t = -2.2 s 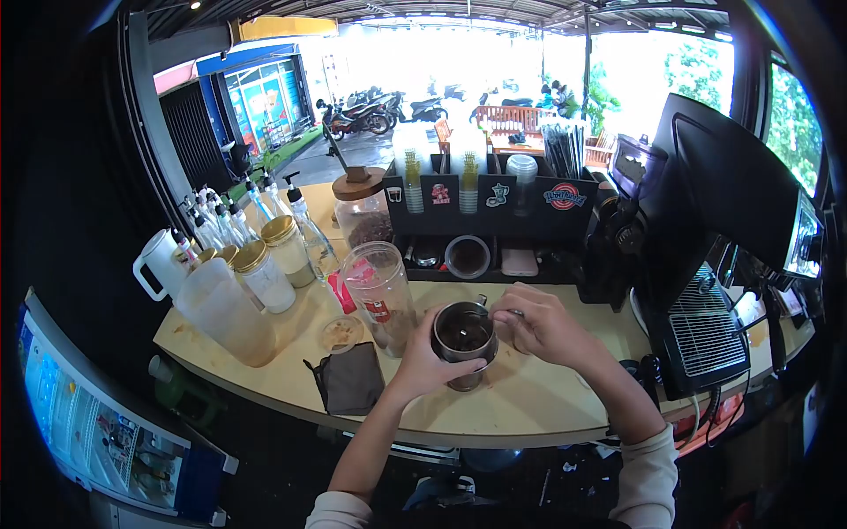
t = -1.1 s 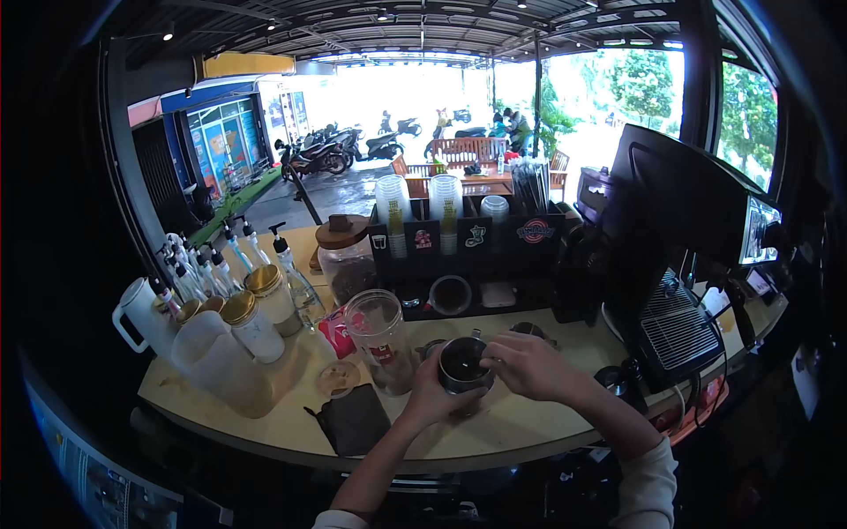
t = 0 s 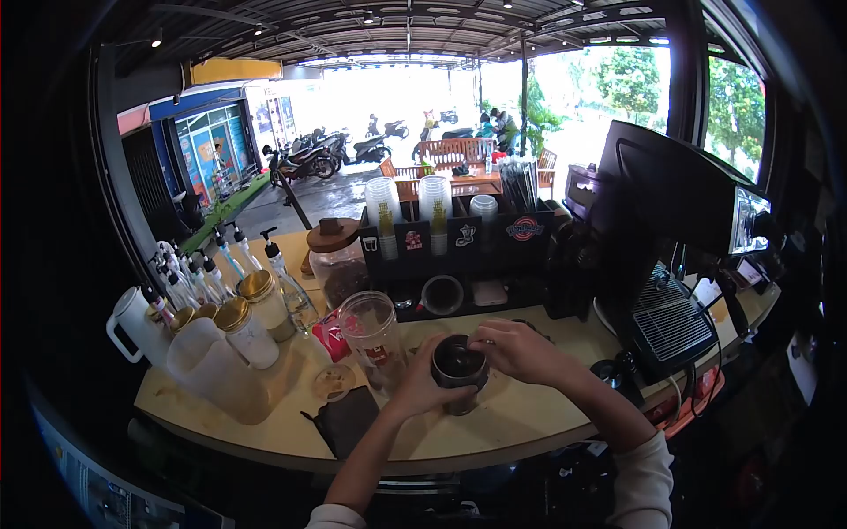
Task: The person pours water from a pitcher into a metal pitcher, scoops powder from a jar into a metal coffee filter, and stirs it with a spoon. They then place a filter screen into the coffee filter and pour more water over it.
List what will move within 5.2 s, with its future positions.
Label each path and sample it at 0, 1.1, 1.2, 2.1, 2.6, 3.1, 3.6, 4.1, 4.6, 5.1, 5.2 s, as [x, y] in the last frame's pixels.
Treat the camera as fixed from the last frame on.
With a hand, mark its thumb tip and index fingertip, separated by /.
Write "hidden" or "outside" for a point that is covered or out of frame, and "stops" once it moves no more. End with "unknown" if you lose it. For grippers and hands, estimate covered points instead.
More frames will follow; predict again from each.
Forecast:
metal spoon: [468, 354] [468, 353] [472, 353] [472, 357] [470, 360] [478, 342] [476, 358] [478, 358] [485, 357] [481, 357] [486, 346]
right hand: [474, 353]/[474, 347] [478, 354]/[478, 347] [478, 356]/[477, 349] [489, 368]/[483, 357] [487, 373]/[480, 360] [488, 357]/[485, 349] [492, 363]/[485, 357] [492, 362]/[489, 356] [496, 349]/[490, 351] [492, 348]/[485, 350] [489, 348]/[484, 349]

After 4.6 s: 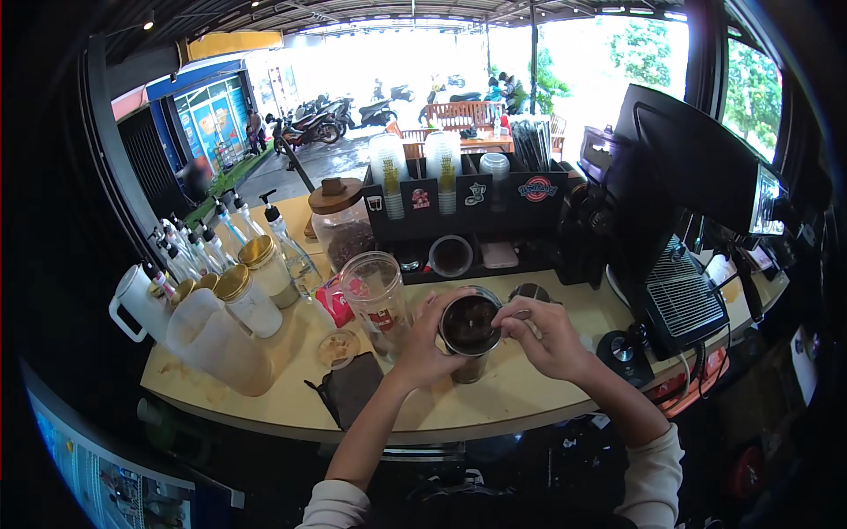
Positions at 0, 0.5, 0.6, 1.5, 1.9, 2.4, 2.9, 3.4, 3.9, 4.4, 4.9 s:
metal coffee filter: [470, 324] [469, 325] [469, 327] [467, 319] [467, 326] [467, 320] [462, 320] [467, 324] [463, 316] [459, 309] [464, 306]
metal spoon: [498, 324] [493, 323] [498, 311] [492, 313] [488, 311] [494, 315] [486, 310] [491, 304] [480, 316] [488, 314] [495, 303]
left hand: [477, 354]/[467, 292] [474, 356]/[469, 293] [473, 357]/[470, 294] [476, 346]/[457, 287] [466, 360]/[469, 295] [479, 349]/[464, 290] [460, 353]/[466, 290] [467, 355]/[472, 291] [460, 356]/[473, 284] [455, 347]/[471, 278] [460, 345]/[472, 276]
right hand: [509, 315]/[503, 317] [505, 314]/[498, 316] [502, 314]/[496, 315] [501, 306]/[494, 310] [499, 303]/[493, 308] [500, 310]/[494, 312] [494, 298]/[492, 299] [494, 303]/[494, 299] [488, 317]/[484, 311] [492, 322]/[492, 313] [493, 311]/[495, 303]

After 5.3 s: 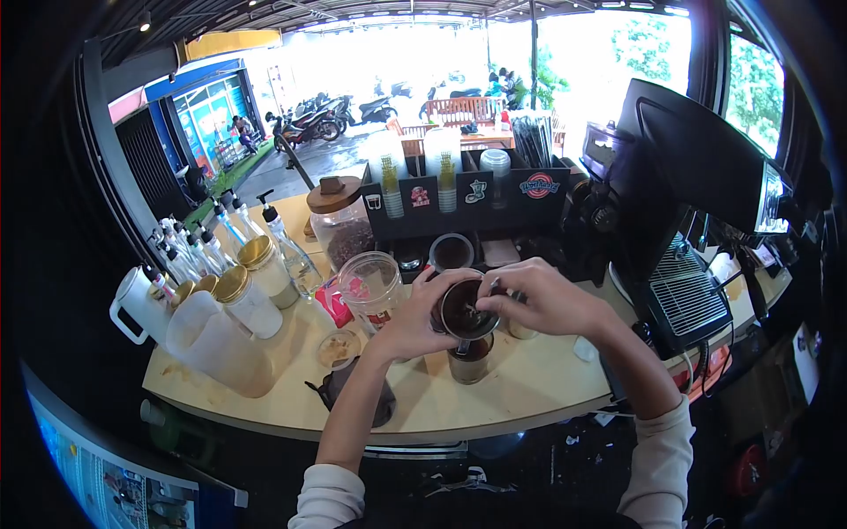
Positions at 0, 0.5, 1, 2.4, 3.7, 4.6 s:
metal coffee filter: [467, 309] [469, 313] [472, 317] [468, 313] [468, 328] [468, 328]
metal spoon: [482, 302] [464, 296] [479, 294] [499, 300] [489, 306] [433, 300]
left hand: [463, 344]/[475, 277] [465, 346]/[469, 273] [470, 349]/[466, 279] [486, 339]/[453, 282] [482, 321]/[482, 295] [421, 291]/[421, 289]
right hand: [487, 300]/[488, 292] [467, 306]/[468, 295] [476, 296]/[481, 294] [495, 303]/[487, 302] [490, 311]/[483, 300] [554, 299]/[553, 306]

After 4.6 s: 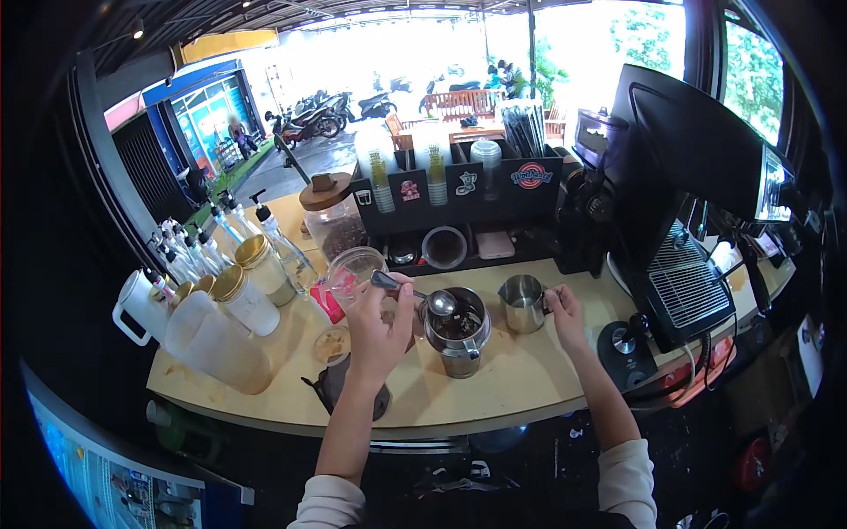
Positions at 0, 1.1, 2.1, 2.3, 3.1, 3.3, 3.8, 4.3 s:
metal spoon: [417, 294] [412, 288] [409, 287] [400, 287] [396, 290] [398, 289] [403, 292] [403, 294]
small metal pitcher: [523, 304] [476, 268] [475, 275] [468, 273] [473, 260] [482, 260] [477, 262] [495, 257]
left hand: [404, 285]/[405, 283] [399, 277]/[403, 278] [396, 278]/[400, 278] [388, 279]/[389, 276] [383, 282]/[384, 279] [385, 281]/[387, 278] [393, 286]/[394, 281] [391, 288]/[393, 284]
right hand: [548, 291]/[547, 298] [507, 249]/[526, 246] [505, 253]/[525, 250] [500, 251]/[520, 247] [503, 242]/[521, 238] [511, 242]/[531, 239] [509, 243]/[527, 240] [526, 237]/[547, 235]

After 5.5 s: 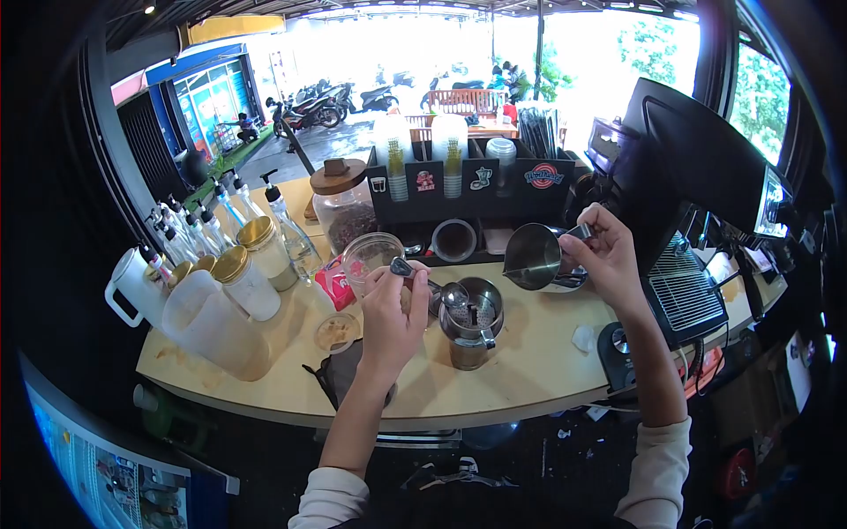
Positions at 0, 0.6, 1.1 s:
small metal pitcher: [536, 257] [536, 302] [524, 307]
left hand: [423, 276]/[423, 272] [437, 284]/[439, 277] [448, 290]/[456, 286]
right hand: [559, 239]/[578, 237] [562, 283]/[572, 291] [548, 299]/[556, 306]

